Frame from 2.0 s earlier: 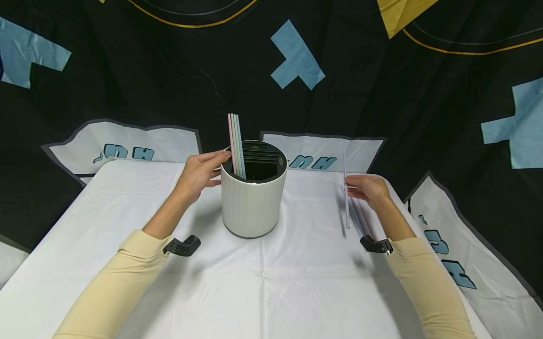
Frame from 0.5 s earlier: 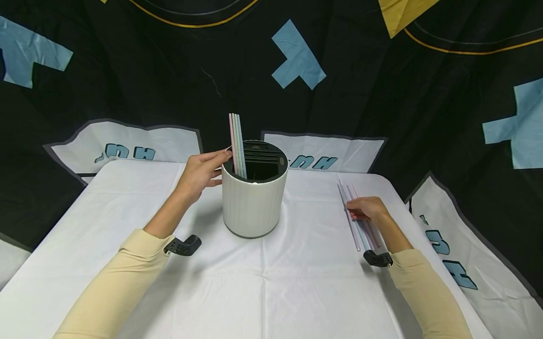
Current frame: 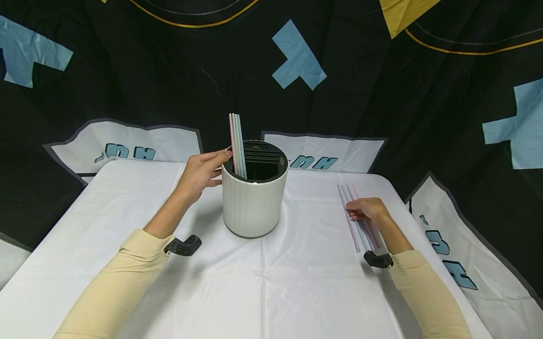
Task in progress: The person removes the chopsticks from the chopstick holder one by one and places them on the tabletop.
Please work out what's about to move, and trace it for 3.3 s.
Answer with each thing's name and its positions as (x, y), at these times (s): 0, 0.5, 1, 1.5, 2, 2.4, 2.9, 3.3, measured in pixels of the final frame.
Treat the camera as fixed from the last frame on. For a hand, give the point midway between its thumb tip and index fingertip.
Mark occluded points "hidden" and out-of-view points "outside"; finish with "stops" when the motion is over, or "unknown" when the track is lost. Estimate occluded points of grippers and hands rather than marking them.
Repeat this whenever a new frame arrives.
light blue straw-like chopstick: (242, 147) (242, 147) (242, 147) (242, 147) (242, 147) (250, 145) (274, 132) (295, 123)
right hand: (349, 206) (340, 180) (289, 147) (253, 150) (245, 154) (252, 148) (279, 125) (306, 107)

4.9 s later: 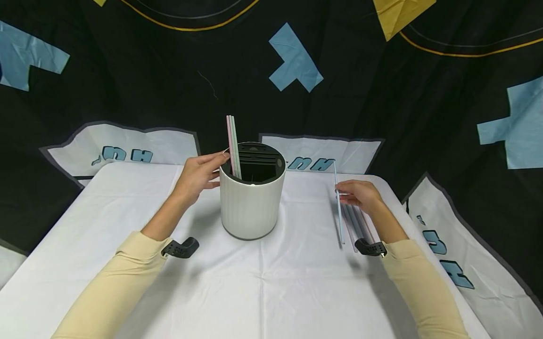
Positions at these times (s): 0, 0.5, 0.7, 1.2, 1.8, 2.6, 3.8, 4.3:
light blue straw-like chopstick: (339, 202) (340, 213) (341, 216) (341, 219) stops
pale green straw-like chopstick: (237, 148) (237, 148) (237, 148) (237, 148) (237, 148) (237, 148) (242, 146) (275, 124)
right hand: (339, 186) (338, 197) (339, 200) (341, 203) (342, 202) (295, 146) (244, 152) (279, 114)

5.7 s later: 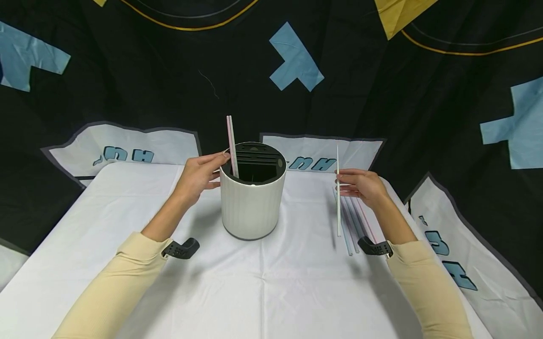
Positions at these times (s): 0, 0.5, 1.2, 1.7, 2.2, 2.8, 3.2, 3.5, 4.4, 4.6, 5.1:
pale green straw-like chopstick: (339, 191) (341, 207) (337, 218) stops
pale green straw-like chopstick: (234, 147) (234, 147) (234, 147) (234, 147) (234, 147) (234, 147) (234, 147) (234, 147) (237, 147) (244, 142) (269, 127)
right hand: (340, 174) (340, 192) (336, 199) (337, 202) (337, 202) (322, 171) (293, 149) (261, 149) (239, 154) (245, 147) (273, 120)

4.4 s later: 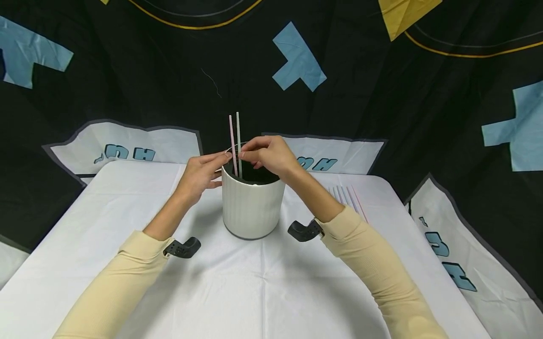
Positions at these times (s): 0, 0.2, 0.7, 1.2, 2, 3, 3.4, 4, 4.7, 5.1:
pale green straw-like chopstick: (239, 146) (246, 141) (272, 127) (306, 118) (329, 175) (331, 213) (332, 217) stops
right hand: (241, 154) (248, 147) (276, 119) (313, 104) (333, 157) (332, 195) (332, 199) (332, 201) (332, 186) (310, 157)

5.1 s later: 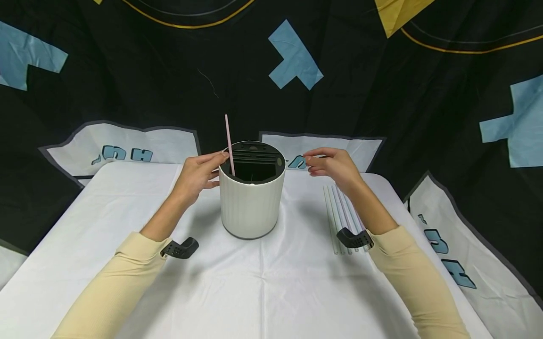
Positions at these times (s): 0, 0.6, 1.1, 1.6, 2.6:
pink straw-like chopstick: (230, 145) (230, 145) (230, 145) (230, 145) (287, 119)
right hand: (307, 156) (260, 141) (235, 148) (231, 156) (294, 103)

